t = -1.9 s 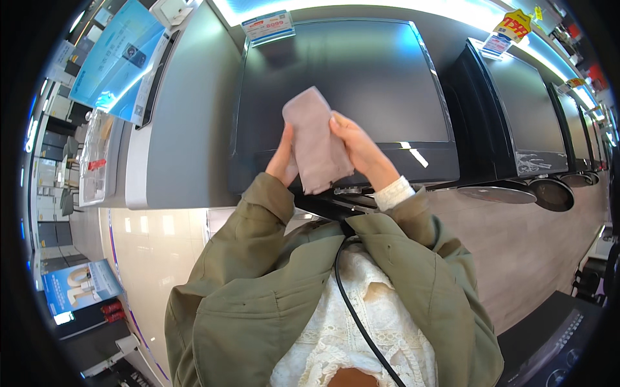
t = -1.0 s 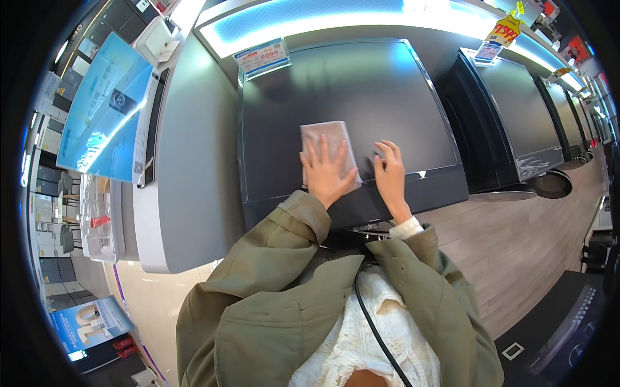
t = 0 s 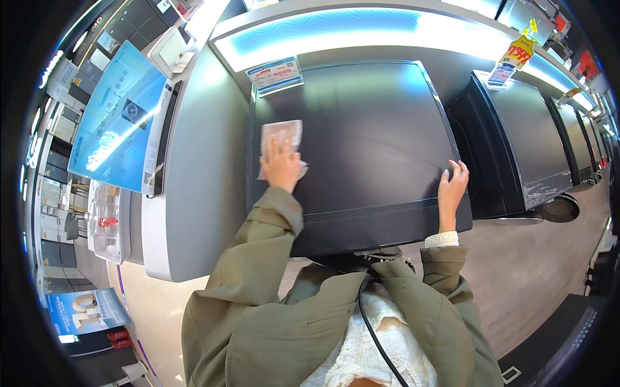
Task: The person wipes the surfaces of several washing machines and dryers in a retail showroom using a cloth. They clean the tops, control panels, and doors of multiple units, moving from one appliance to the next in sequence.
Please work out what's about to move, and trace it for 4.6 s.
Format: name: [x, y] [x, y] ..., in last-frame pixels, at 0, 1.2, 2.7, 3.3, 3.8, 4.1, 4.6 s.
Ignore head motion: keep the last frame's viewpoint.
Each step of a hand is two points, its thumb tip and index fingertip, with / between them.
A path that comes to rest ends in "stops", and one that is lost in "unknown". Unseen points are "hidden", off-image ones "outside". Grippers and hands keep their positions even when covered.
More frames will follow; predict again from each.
folded pale pink cloth: [282, 148] [292, 118] [365, 78] [439, 144] [400, 218] [310, 240] [401, 218]
left hand: [296, 155]/[289, 139] [300, 120]/[293, 112] [380, 81]/[372, 69] [439, 162]/[453, 155] [380, 236]/[410, 238] [303, 260]/[328, 257] [398, 242]/[422, 235]
right hand: [448, 172]/[453, 162] [460, 172]/[462, 174] [457, 177]/[460, 177] [462, 175]/[460, 178] [464, 191]/[464, 190] [463, 195]/[466, 191] [462, 198]/[467, 190]

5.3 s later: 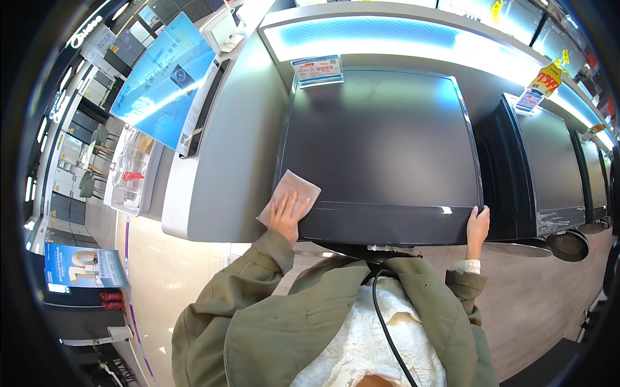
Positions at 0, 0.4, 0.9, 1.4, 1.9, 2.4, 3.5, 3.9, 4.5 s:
folded pale pink cloth: [289, 200] [298, 166] [310, 119] [334, 188] [366, 87] [396, 166] [423, 136] [421, 231] [384, 80]
left hand: [296, 220]/[312, 201] [307, 176]/[315, 157] [316, 130]/[325, 116] [333, 208]/[356, 195] [372, 97]/[381, 87] [389, 185]/[413, 180] [418, 151]/[431, 147] [407, 243]/[426, 250] [390, 91]/[395, 80]

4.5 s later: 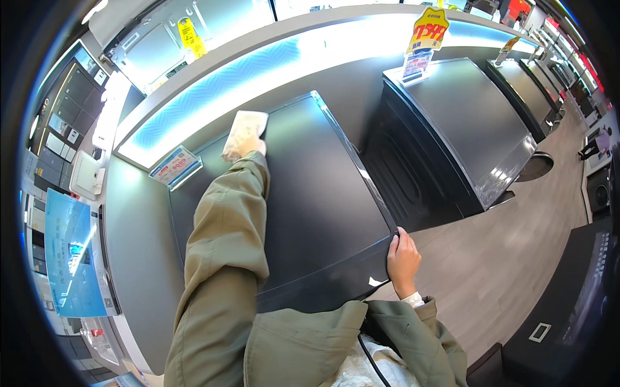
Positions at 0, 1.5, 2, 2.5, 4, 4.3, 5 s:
folded pale pink cloth: [245, 134] [247, 311] [254, 368] [451, 381] [491, 188] [474, 162] [445, 128]
left hand: [256, 143]/[257, 127] [246, 328]/[264, 315] [244, 374]/[241, 356] outside/[449, 369] [492, 197]/[481, 183] [473, 178]/[466, 167] [477, 186]/[469, 171]
right hand: [397, 237]/[400, 229] [384, 319]/[390, 308] [370, 373]/[376, 356] [465, 381]/[455, 369] [498, 182]/[489, 175] [477, 158]/[477, 140] [439, 139]/[436, 120]

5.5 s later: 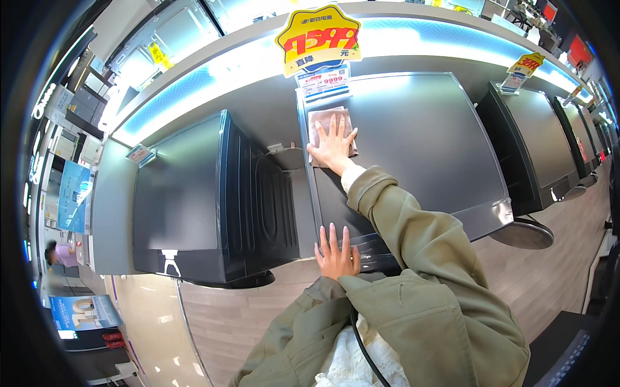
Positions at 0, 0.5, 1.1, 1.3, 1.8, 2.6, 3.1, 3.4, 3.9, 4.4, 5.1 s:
folded pale pink cloth: [331, 135] [332, 209] [480, 181] [487, 186] [357, 214] [483, 169] [371, 169] [370, 109] [373, 117] [425, 141] [346, 223]
left hand: [353, 248]/[346, 228] [337, 240]/[324, 229] [337, 240]/[326, 224] [336, 241]/[324, 228] [342, 249]/[331, 234] [361, 225]/[356, 209] [357, 228]/[350, 212] [361, 234]/[353, 218] [364, 230]/[354, 215] [361, 225]/[351, 210] [337, 238]/[322, 228]
right hand: [311, 145]/[319, 122] [333, 230]/[323, 216] [477, 192]/[473, 177] [478, 195]/[480, 176] [356, 233]/[347, 217] [473, 181]/[477, 160] [370, 189]/[359, 173] [368, 114]/[364, 97] [369, 132]/[362, 117] [425, 152]/[417, 137] [350, 239]/[336, 236]

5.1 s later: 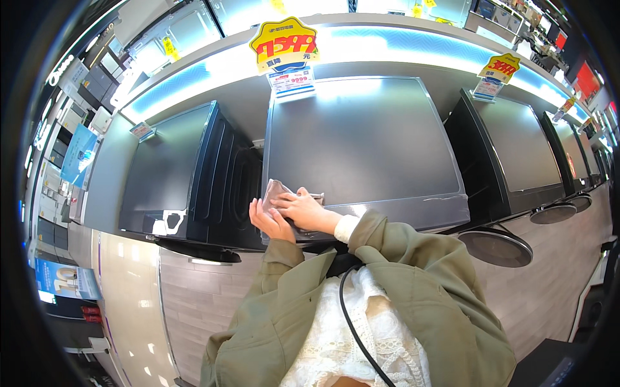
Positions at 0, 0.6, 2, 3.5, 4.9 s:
folded pale pink cloth: [287, 200] [454, 186] [341, 93] [348, 92] [359, 88]
left hand: [272, 209]/[261, 199] [332, 204]/[329, 184] [322, 213]/[316, 197] [323, 213]/[316, 198] [317, 214]/[313, 199]
right hand: [289, 216]/[277, 211] [448, 202]/[443, 184] [339, 102]/[329, 94] [342, 103]/[335, 91] [351, 96]/[346, 85]

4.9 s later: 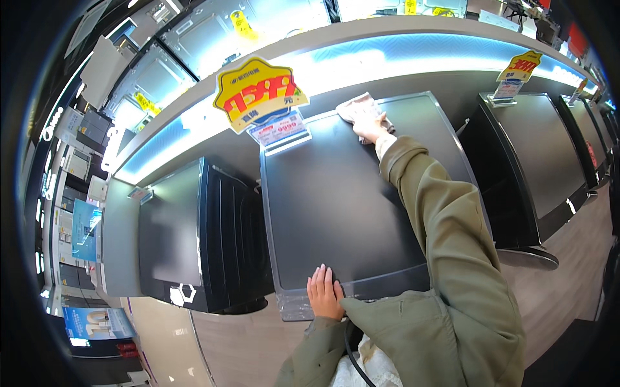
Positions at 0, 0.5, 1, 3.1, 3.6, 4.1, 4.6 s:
folded pale pink cloth: [363, 115] [412, 240] [424, 266] [421, 109] [419, 175] [343, 279] [484, 283]
left hand: [336, 283]/[329, 269] [335, 278]/[328, 264] [334, 280]/[327, 265] [341, 282]/[331, 267] [335, 280]/[328, 265] [312, 297]/[299, 280] [404, 329]/[405, 312]
right hand: [355, 127]/[347, 113] [420, 256]/[394, 247] [424, 277]/[404, 266] [415, 112]/[410, 97] [425, 186]/[407, 178] [338, 296]/[327, 288] [473, 295]/[472, 279]

